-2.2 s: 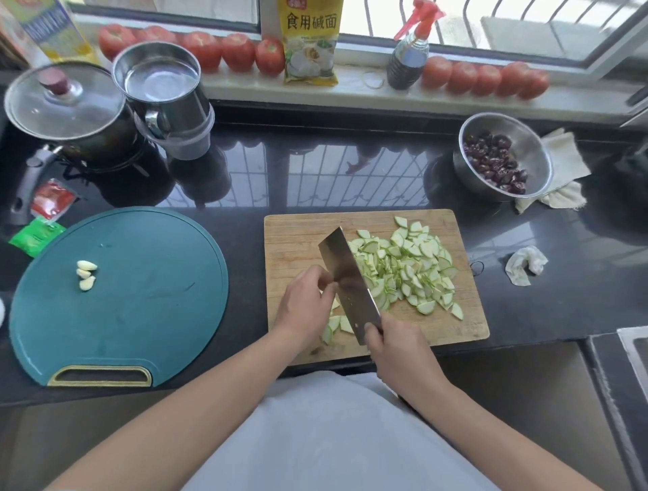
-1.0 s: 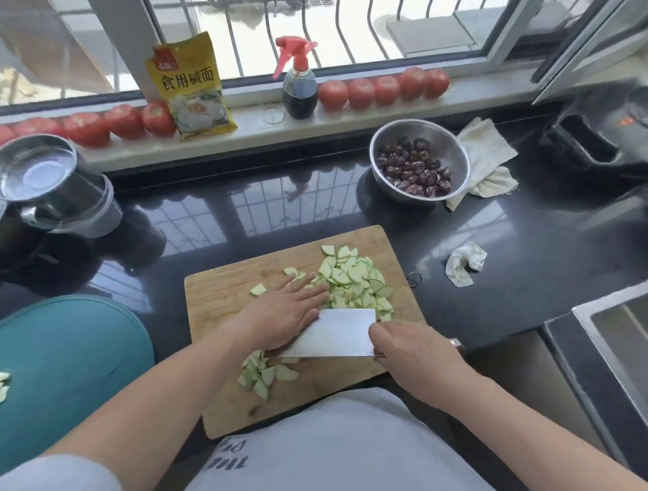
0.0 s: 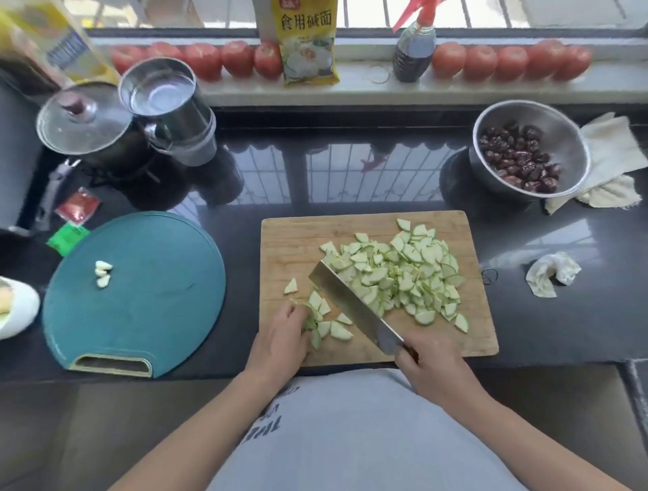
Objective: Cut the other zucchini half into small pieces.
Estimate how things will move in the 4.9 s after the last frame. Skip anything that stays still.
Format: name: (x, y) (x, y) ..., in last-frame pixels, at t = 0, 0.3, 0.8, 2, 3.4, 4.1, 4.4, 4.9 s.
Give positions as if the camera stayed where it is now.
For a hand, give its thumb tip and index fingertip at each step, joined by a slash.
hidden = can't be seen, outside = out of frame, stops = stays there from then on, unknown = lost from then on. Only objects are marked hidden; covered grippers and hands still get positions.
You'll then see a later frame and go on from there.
steel cleaver: (356, 307) (332, 326) (339, 287) (313, 312) (320, 311) (315, 315) stops
left hand: (302, 331)/(310, 318) (264, 334)/(273, 328) (297, 321)/(303, 314) (308, 322)/(310, 321) (305, 317)/(311, 320) (303, 318)/(311, 322) (307, 317)/(314, 324) (303, 321)/(310, 322)
right hand: (403, 350)/(414, 362) (380, 359)/(392, 372) (367, 324)/(370, 343) (352, 344)/(359, 358) (362, 349)/(371, 362) (358, 350)/(368, 361) stops

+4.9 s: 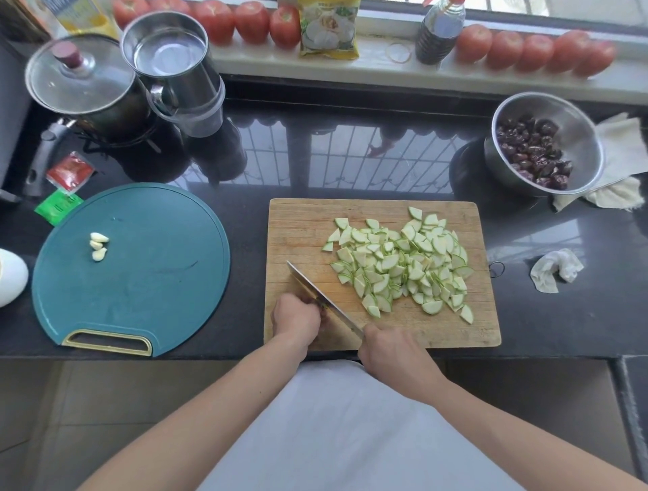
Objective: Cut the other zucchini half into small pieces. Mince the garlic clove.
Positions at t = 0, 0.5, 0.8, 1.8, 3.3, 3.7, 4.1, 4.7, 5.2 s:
steel cleaver: (325, 300) (328, 293) (378, 274) (483, 299) (500, 224) (500, 299) (489, 297) (202, 243) (179, 255)
wooden cutting board: (380, 272) (380, 272) (380, 272) (380, 272) (380, 272) (380, 272) (376, 281) (360, 273) (360, 273)
pile of zucchini slices: (399, 263) (399, 263) (399, 263) (416, 263) (401, 265) stops
left hand: (311, 306)/(318, 307) (310, 309)/(319, 309) (334, 290)/(336, 290) (400, 215)/(384, 196) (353, 299)/(340, 280) (335, 309)/(325, 285) (261, 334)/(267, 314) (89, 336)/(95, 319) (94, 244)/(107, 238)
right hand: (370, 341)/(378, 350) (371, 331)/(376, 344) (426, 318)/(425, 330) (540, 340)/(537, 330) (533, 261)/(518, 269) (489, 345)/(476, 339) (449, 337)/(435, 339) (217, 281)/(218, 297) (180, 303)/(175, 328)

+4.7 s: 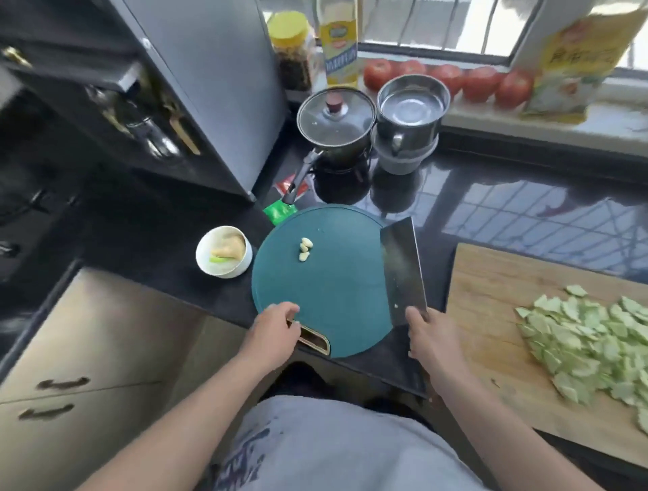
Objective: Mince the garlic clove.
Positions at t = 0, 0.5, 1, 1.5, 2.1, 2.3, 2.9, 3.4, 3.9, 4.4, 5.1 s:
steel cleaver: (403, 271) (387, 277) (386, 280) (370, 277) (369, 281) (369, 281) (357, 270) (364, 268) (364, 280) (367, 263) (368, 260)
peeled garlic clove: (308, 242) (307, 242) (323, 263) (341, 287) (348, 280) (350, 278) (350, 276) (353, 274) stops
peeled garlic clove: (304, 248) (305, 247) (319, 272) (335, 299) (346, 290) (346, 288) (347, 284) (350, 285) stops
left hand: (294, 323)/(297, 310) (302, 248)/(311, 245) (340, 257)/(349, 260) (335, 299)/(344, 285) (346, 277)/(346, 278) (346, 276)/(347, 268) (344, 285)/(349, 280) (347, 281)/(346, 278) (350, 279)/(345, 282) stops
right hand: (411, 310)/(405, 325) (382, 321)/(377, 342) (383, 320)/(381, 346) (376, 316)/(370, 341) (375, 323)/(367, 345) (376, 323)/(371, 346) (365, 311)/(360, 329) (369, 311)/(364, 333) (371, 328)/(365, 345) (370, 310)/(365, 326) (369, 305)/(365, 321)

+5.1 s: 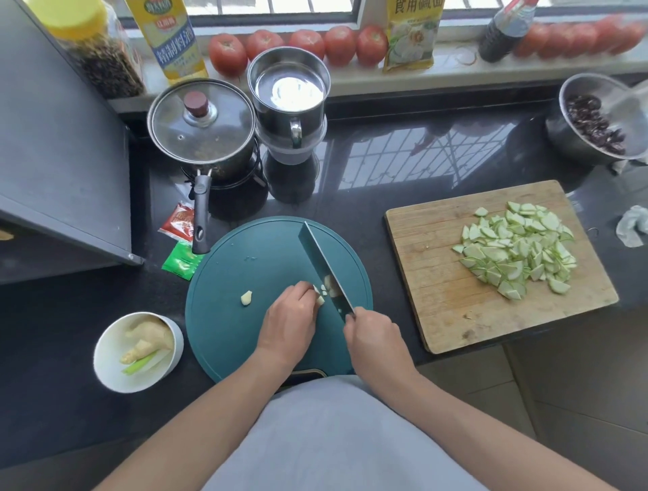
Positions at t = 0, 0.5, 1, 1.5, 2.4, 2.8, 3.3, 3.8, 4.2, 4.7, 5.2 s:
steel cleaver: (326, 270) (324, 292) (322, 272) (321, 288) (318, 285) (318, 292) (301, 260) (316, 288) (315, 289) (304, 254) (313, 278)
peeled garlic clove: (317, 290) (314, 290) (311, 290) (310, 291) (309, 292) (312, 275) stops
left hand: (312, 299)/(310, 304) (307, 304)/(310, 305) (309, 307)/(307, 305) (304, 295)/(303, 294) (307, 295)/(305, 292) (309, 294)/(307, 293) (312, 296)/(309, 294) (302, 296)/(303, 292) (302, 296)/(303, 292) (301, 299)/(306, 294) (240, 297)/(236, 293)
right hand: (352, 315)/(357, 333) (355, 339)/(361, 355) (347, 314)/(355, 334) (352, 335)/(357, 352) (349, 330)/(355, 349) (351, 340)/(354, 354) (328, 301)/(334, 316) (348, 334)/(354, 350) (347, 334)/(351, 349) (330, 297)/(337, 314) (345, 314)/(351, 332)

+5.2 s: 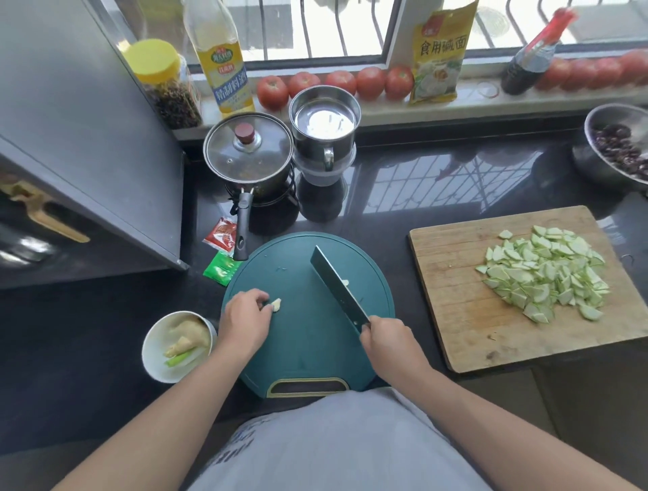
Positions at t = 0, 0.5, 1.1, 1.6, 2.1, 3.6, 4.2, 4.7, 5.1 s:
steel cleaver: (339, 289) (334, 304) (330, 311) (324, 315) (324, 314) (322, 318) (330, 310) (325, 289) (334, 305)
peeled garlic clove: (341, 303) (343, 296) (343, 296) (343, 296) (343, 296) (343, 296) (343, 296) (350, 289) (351, 289)
peeled garlic clove: (274, 305) (319, 325) (325, 321) (323, 322) (326, 319) (329, 315) (334, 300) (338, 288) (339, 292)
left hand: (271, 303)/(267, 300) (308, 323)/(307, 322) (318, 323)/(315, 329) (320, 322)/(317, 329) (319, 323)/(317, 329) (316, 325)/(321, 331) (302, 308)/(306, 321) (250, 319)/(260, 319) (306, 307)/(306, 285)
right hand: (368, 324)/(374, 342) (362, 342)/(371, 361) (359, 350)/(364, 363) (359, 351)/(365, 363) (357, 355)/(362, 366) (356, 357)/(362, 368) (360, 346)/(366, 363) (370, 303)/(377, 310) (391, 327)/(389, 327)

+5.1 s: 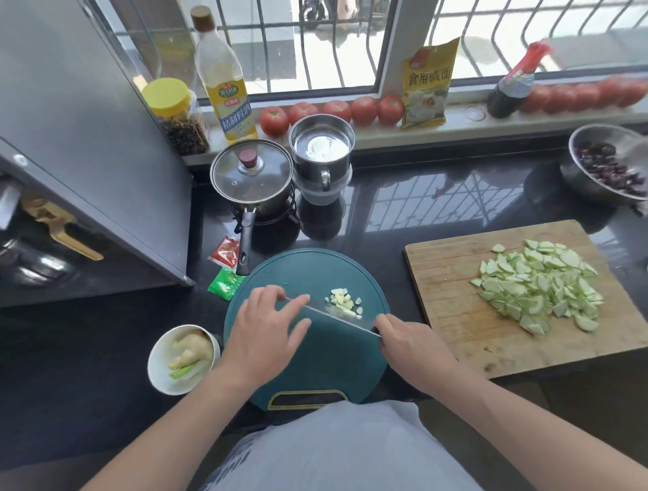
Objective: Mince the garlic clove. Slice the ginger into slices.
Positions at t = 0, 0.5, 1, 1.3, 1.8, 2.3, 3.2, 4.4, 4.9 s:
steel cleaver: (332, 317) (348, 334) (332, 336) (295, 341) (301, 331) (333, 308) (318, 346) (323, 361) (318, 354)
piece of ginger: (192, 350) (192, 350) (192, 350) (197, 349) (198, 345) (285, 314) (301, 361) (310, 366) (311, 366)
left hand: (304, 318)/(304, 298) (355, 325)/(347, 327) (251, 315)/(264, 307) (190, 369)/(188, 352) (193, 361)/(188, 342) (290, 329)/(285, 304) (294, 354)/(286, 349) (303, 364)/(301, 371) (300, 366)/(296, 371)
right hand: (387, 338)/(385, 338) (401, 372)/(383, 347) (376, 360)/(372, 353) (339, 358)/(337, 351) (341, 352)/(341, 348) (366, 345)/(374, 362) (355, 370)/(363, 376) (368, 386)/(377, 396) (357, 379)/(366, 389)

